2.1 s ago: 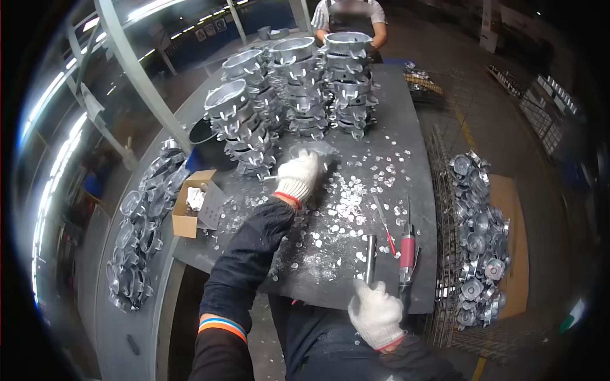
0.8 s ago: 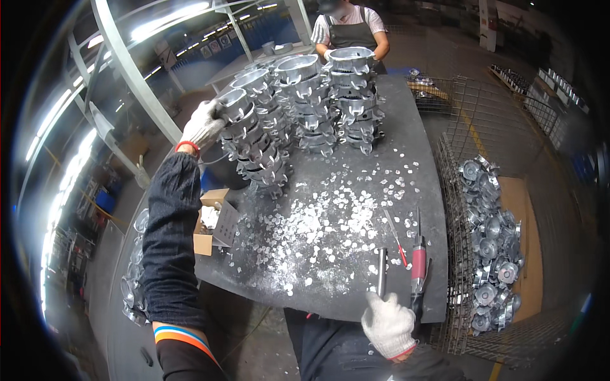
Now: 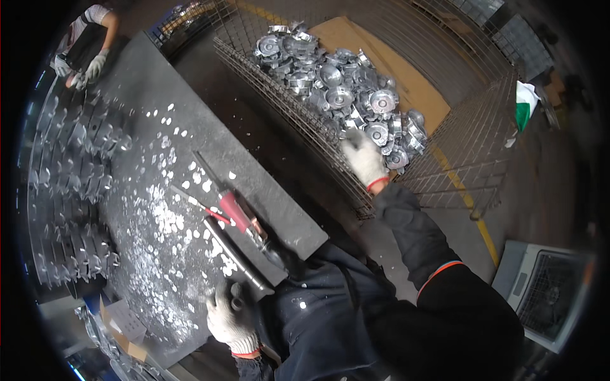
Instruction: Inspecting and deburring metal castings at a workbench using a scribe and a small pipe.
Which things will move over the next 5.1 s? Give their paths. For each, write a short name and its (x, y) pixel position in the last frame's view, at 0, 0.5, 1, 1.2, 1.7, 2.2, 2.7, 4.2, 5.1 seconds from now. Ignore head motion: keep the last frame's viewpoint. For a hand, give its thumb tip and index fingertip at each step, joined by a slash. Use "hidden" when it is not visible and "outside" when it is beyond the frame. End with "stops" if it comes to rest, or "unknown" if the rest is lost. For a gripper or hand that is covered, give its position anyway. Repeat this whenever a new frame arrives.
round finned metal casting: hidden (360, 122) (333, 111) (346, 90) (183, 192) (207, 292) (207, 273) (207, 282) (205, 289)
red-handled scribe: (202, 207) (202, 207) (202, 207) (202, 207) (202, 207) hidden hidden (184, 312) (197, 296)
short metal pipe: (236, 304) (246, 318) (246, 327) (251, 294) (212, 319) (190, 299) (185, 274) (186, 287) (186, 290)
left hand: (235, 286)/(225, 283) (238, 299)/(226, 292) (240, 311)/(231, 306) (247, 295)/(237, 282) (199, 305)/(187, 304) (189, 295)/(179, 292) (193, 279)/(186, 278) (187, 288)/(178, 282) (183, 290)/(179, 284)
right hand: (345, 143)/(347, 135) (351, 127)/(352, 120) (325, 125)/(323, 118) (346, 104)/(343, 100) (248, 216)/(222, 220) (211, 280)/(198, 279) (203, 172)/(192, 161) (182, 280)/(184, 278) (198, 289)/(202, 288)

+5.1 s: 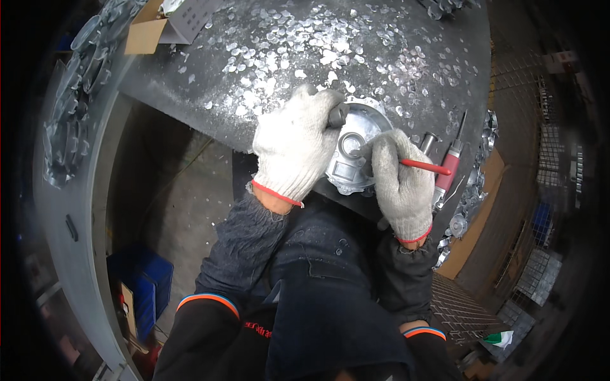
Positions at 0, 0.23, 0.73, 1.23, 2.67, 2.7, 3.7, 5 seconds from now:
red-handled scribe: (400, 161) (400, 162) (404, 161) (409, 159) (397, 167) (399, 167) (407, 161) (417, 157)
right hand: (376, 145)/(369, 147) (376, 145)/(371, 146) (384, 145)/(374, 138) (388, 145)/(382, 140) (370, 150)/(371, 143) (370, 151)/(371, 145) (386, 149)/(377, 147) (391, 147)/(382, 151)

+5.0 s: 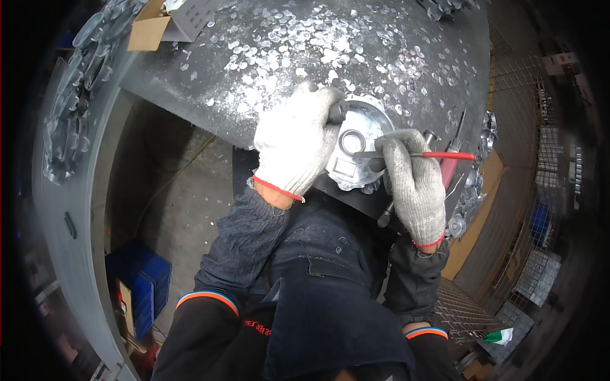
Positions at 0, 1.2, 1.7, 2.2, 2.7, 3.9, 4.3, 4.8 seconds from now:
round finned metal casting: (356, 143) (356, 144) (355, 144) (338, 137) (342, 132) (347, 134) (341, 134) (337, 136)
long steel rod: (390, 210) (390, 210) (390, 210) (436, 166) (421, 173) (418, 175) (426, 172) (577, 192)
red-handled scribe: (416, 154) (417, 156) (439, 144) (412, 112) stops
short metal pipe: (338, 111) (338, 114) (334, 111) (304, 111) (309, 151) outside (313, 7) (340, 25)
left hand: (343, 112)/(339, 99) (345, 116)/(340, 104) (339, 114)/(336, 97) (304, 110)/(304, 97) (315, 184)/(334, 168) outside/(366, 6) outside/(356, 14) (373, 29)/(366, 47)
right hand: (390, 143)/(381, 148) (387, 144)/(385, 141) (429, 121)/(432, 101) (399, 173)/(422, 154) (383, 194)/(394, 176) (379, 191)/(392, 175) (386, 192)/(400, 175) (484, 208)/(515, 147)

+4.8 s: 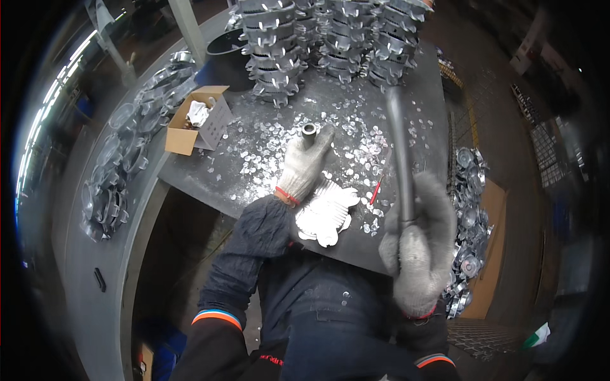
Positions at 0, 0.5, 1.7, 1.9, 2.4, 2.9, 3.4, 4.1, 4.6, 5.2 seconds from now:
round finned metal casting: (322, 211) (330, 212) (326, 208) (327, 212) (324, 211) (328, 229) (335, 226) (330, 223) (331, 227) (341, 226)
long steel rod: (403, 176) (342, 139) (346, 130) (333, 154) (364, 160) (383, 206) (339, 234) stops
short metal pipe: (309, 132) (329, 146) (330, 134) (328, 141) (312, 135) (321, 151) (328, 156) (320, 134) (309, 141) (300, 136)
left hand: (330, 130)/(330, 144) (347, 141)/(346, 151) (345, 138)/(342, 151) (340, 137)/(340, 149) (334, 134)/(332, 135) (349, 144)/(348, 156) (362, 151)/(353, 163) (348, 139)/(337, 144) (335, 131)/(332, 144) (331, 134)/(337, 154)
right hand: (409, 223)/(424, 174) (358, 182)/(342, 165) (354, 191)/(342, 169) (348, 189)/(338, 175) (363, 185)/(359, 172) (375, 229)/(396, 205) (343, 264)/(349, 239) (340, 265)/(355, 243) stops

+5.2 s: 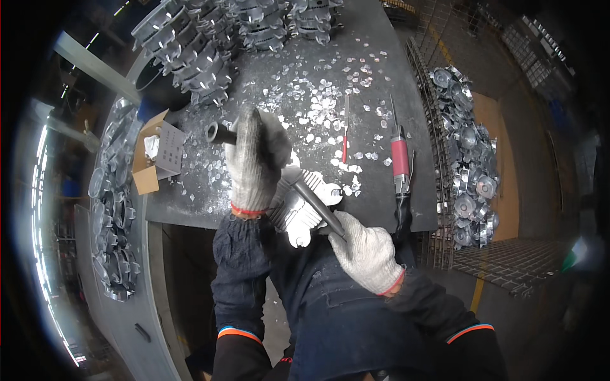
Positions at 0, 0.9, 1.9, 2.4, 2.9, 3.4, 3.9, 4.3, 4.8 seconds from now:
round finned metal casting: (302, 206) (295, 207) (282, 198) (293, 206) (303, 207) (272, 202) (282, 194) (282, 190) (302, 185)
long steel rod: (323, 211) (350, 229) (355, 213) (325, 157) (304, 171) (349, 201) (326, 255) (345, 210) (364, 219)
short metal pipe: (220, 134) (279, 113) (298, 123) (316, 136) (346, 146) (262, 118) (265, 158) (211, 186) (270, 138)
left hand: (250, 116)/(269, 132) (297, 108)/(312, 121) (328, 121)/(334, 129) (345, 145)/(344, 137) (356, 164)/(347, 163) (282, 104)/(301, 126) (273, 163)/(271, 156) (209, 180)/(210, 178) (286, 115)/(303, 146)
right hand: (333, 239)/(339, 214) (360, 254)/(359, 248) (360, 246)/(358, 237) (335, 198)/(341, 176) (319, 202)/(309, 207) (336, 248)/(327, 245) (338, 280)/(329, 284) (347, 229)/(337, 238) (363, 244)/(353, 244)

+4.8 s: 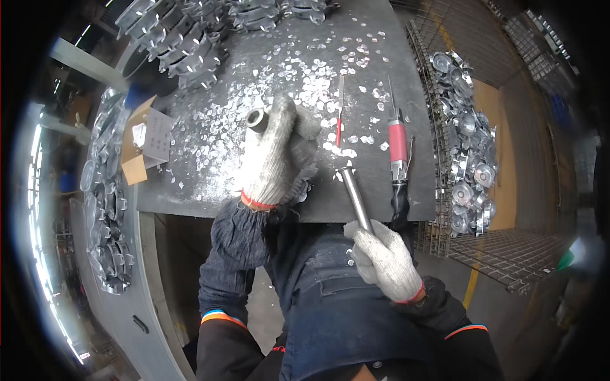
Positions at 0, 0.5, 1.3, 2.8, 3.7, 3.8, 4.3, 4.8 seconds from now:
round finned metal casting: (294, 170) (300, 170) (273, 165) (284, 162) (268, 165) (272, 165) (277, 165) (276, 162)
long steel rod: (359, 207) (358, 205) (429, 146) (344, 166) (490, 184) (349, 165) (334, 160) (382, 133)
short metal pipe: (257, 120) (267, 120) (331, 136) (342, 130) (323, 132) (328, 134) (335, 136) (337, 130)
left hand: (274, 95)/(294, 129) (290, 108)/(309, 133) (356, 141)/(355, 152) (364, 144)/(359, 139) (350, 144)/(346, 141) (355, 150)/(351, 146) (356, 141)/(353, 140) (360, 149)/(353, 149)
right hand: (357, 233)/(347, 233) (357, 233)/(347, 233) (417, 265)/(409, 188) (356, 215)/(341, 212) (415, 254)/(377, 230) (348, 224)/(341, 198) (354, 223)/(342, 207) (384, 214)/(361, 205)

